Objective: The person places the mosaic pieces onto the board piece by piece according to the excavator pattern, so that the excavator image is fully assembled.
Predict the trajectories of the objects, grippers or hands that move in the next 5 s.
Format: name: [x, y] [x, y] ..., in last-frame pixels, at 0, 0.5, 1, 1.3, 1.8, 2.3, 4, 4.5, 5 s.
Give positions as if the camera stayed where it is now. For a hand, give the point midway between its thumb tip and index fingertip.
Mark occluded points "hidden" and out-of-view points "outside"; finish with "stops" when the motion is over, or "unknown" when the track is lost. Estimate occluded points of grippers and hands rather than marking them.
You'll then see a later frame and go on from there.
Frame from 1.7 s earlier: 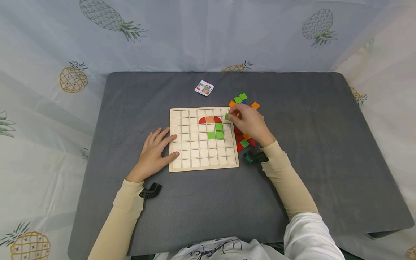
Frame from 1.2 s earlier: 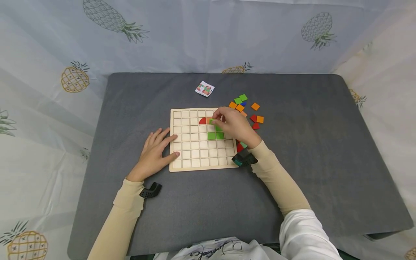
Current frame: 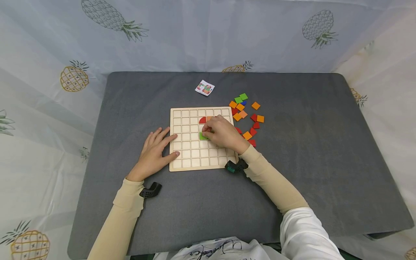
green square tile: [239, 100] [239, 100] [239, 100] [239, 100] [238, 100] [239, 99] [202, 128] stops
right hand: [202, 135] [203, 135] [222, 110] [236, 97] [239, 98] [238, 98] [201, 126] [200, 127] [203, 119]

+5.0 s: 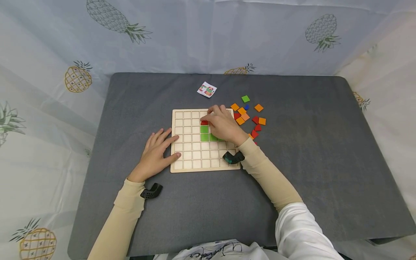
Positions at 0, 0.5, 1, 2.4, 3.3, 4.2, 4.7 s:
red quarter-circle tile: [237, 114] [237, 114] [237, 114] [234, 112] [225, 114] [212, 129] [213, 130]
right hand: [205, 120] [217, 109] [240, 103] [233, 110] [225, 115] [213, 128] [212, 129]

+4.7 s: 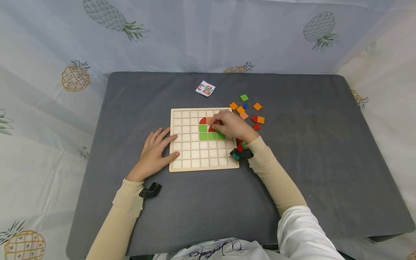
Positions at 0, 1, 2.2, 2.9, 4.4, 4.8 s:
blue semicircle tile: [245, 105] hidden [244, 104] [230, 128] stops
right hand: [211, 127] [229, 109] [240, 104] [228, 125] [239, 109] [244, 109]

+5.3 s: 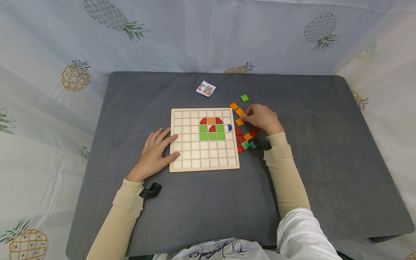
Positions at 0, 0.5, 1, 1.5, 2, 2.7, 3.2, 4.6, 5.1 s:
salmon square tile: [244, 116] [246, 114] [231, 132] [229, 136] stops
orange square tile: [239, 112] [239, 112] [239, 112] [239, 112] [239, 112] [239, 112] [239, 112] [228, 133] [222, 142]
right hand: [245, 117] [246, 114] [232, 130] [230, 135] [230, 134] [233, 113] [240, 107] [227, 135] [222, 143]

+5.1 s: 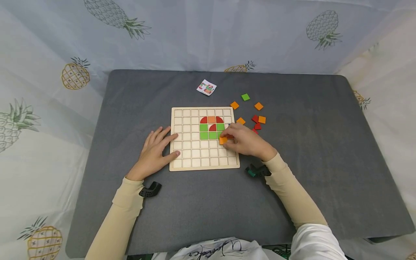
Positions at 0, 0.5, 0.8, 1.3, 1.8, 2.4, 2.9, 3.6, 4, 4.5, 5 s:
orange square tile: [241, 121] [241, 121] [241, 121] [241, 121] [241, 121] [242, 123] [244, 122] [228, 130] [219, 140] [213, 143] [213, 144]
right hand: [222, 142] [222, 145] [222, 145] [225, 139] [241, 126] [242, 124] [244, 123] [227, 132] [218, 141] [213, 147] [213, 147]

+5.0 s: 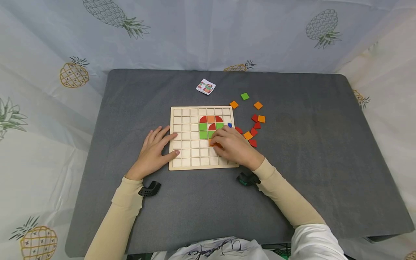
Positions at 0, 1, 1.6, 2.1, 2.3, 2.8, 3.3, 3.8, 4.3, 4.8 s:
orange square tile: [261, 118] [261, 118] [261, 118] [262, 118] [261, 117] [240, 128] [225, 145] [222, 151] stops
right hand: [212, 147] [253, 117] [261, 117] [262, 118] [260, 117] [237, 130] [223, 149] [220, 154] [219, 154] [230, 135]

